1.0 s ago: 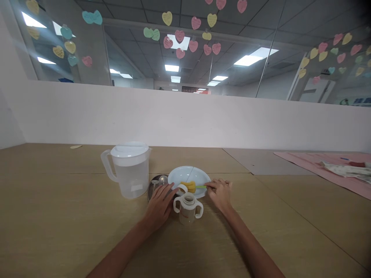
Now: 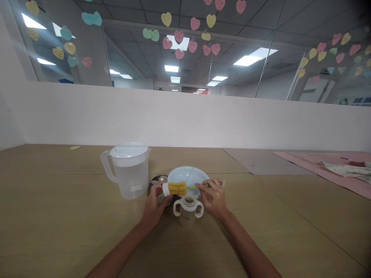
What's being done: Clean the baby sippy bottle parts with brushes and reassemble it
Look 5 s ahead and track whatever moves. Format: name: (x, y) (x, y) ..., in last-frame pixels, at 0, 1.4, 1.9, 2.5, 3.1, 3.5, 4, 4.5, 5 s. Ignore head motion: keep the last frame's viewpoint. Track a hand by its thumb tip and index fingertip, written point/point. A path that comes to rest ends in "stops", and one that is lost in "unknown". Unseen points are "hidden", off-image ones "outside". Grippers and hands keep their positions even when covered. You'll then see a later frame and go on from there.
yellow sponge brush with green handle: (185, 188) (185, 186) (195, 175) (194, 176) (203, 168) (202, 168) (204, 164) (194, 185) (196, 188)
clear sippy bottle with white handles: (188, 210) (188, 210) (188, 210) (188, 210) (193, 215) (193, 215) (177, 206) (169, 195) (165, 192)
white screw collar ring: (166, 189) (164, 191) (160, 190) (161, 196) stops
left hand: (169, 195)/(164, 184) (170, 195)/(166, 183) (164, 192)/(163, 183) (162, 198)/(161, 191) (190, 222)/(190, 202) (194, 226)/(189, 199) (180, 215)/(173, 190) (172, 199)/(170, 184) (167, 197)/(170, 184)
right hand: (202, 189)/(195, 186) (200, 188)/(194, 186) (209, 183)/(204, 180) (209, 184)/(203, 181) (212, 181)/(207, 175) (211, 181)/(205, 177) (211, 181)/(208, 174) (206, 185)/(207, 195) (210, 185)/(214, 197)

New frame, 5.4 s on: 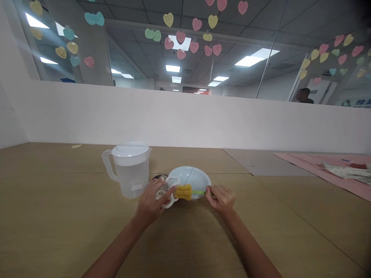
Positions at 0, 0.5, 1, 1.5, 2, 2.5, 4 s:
yellow sponge brush with green handle: (191, 193) (182, 190) (201, 173) (210, 176) hidden hidden (214, 194)
clear sippy bottle with white handles: (165, 192) (167, 189) (160, 187) (187, 213) (186, 212) (186, 215) (186, 215)
clear nipple with straw: (154, 185) (154, 185) (154, 185) (154, 185) (154, 185) hidden (180, 167)
thin wire straw brush: (190, 175) (190, 175) (190, 175) (190, 175) (190, 175) (190, 175) (203, 141)
left hand: (164, 195)/(175, 188) (168, 194)/(180, 191) (158, 190)/(167, 180) (186, 223)/(184, 199) (187, 221)/(183, 195) (158, 187)/(158, 181) (183, 168)/(185, 168)
right hand: (208, 189)/(208, 192) (200, 191)/(201, 193) (217, 180)/(215, 185) (221, 190)/(217, 186) (216, 194)/(214, 194) (217, 178)/(214, 174) (196, 150)/(198, 142)

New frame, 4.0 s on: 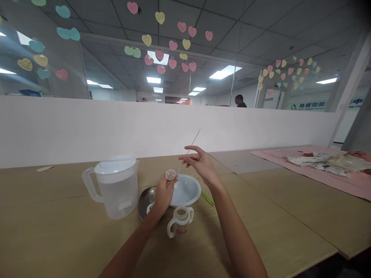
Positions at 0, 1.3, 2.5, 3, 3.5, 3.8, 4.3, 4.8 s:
clear nipple with straw: (170, 177) (180, 180) (172, 167) (166, 168) (175, 169) (181, 173) (187, 184) hidden
thin wire straw brush: (189, 150) (183, 173) hidden (181, 183) hidden hidden hidden hidden
left hand: (174, 177)/(176, 177) (184, 180)/(183, 189) (177, 170)/(180, 174) (170, 167)/(173, 167) (176, 175)/(178, 172) (187, 190)/(189, 183) (183, 223)/(186, 215) (158, 207)/(159, 202)
right hand: (184, 159)/(185, 150) (192, 149)/(189, 168) unknown

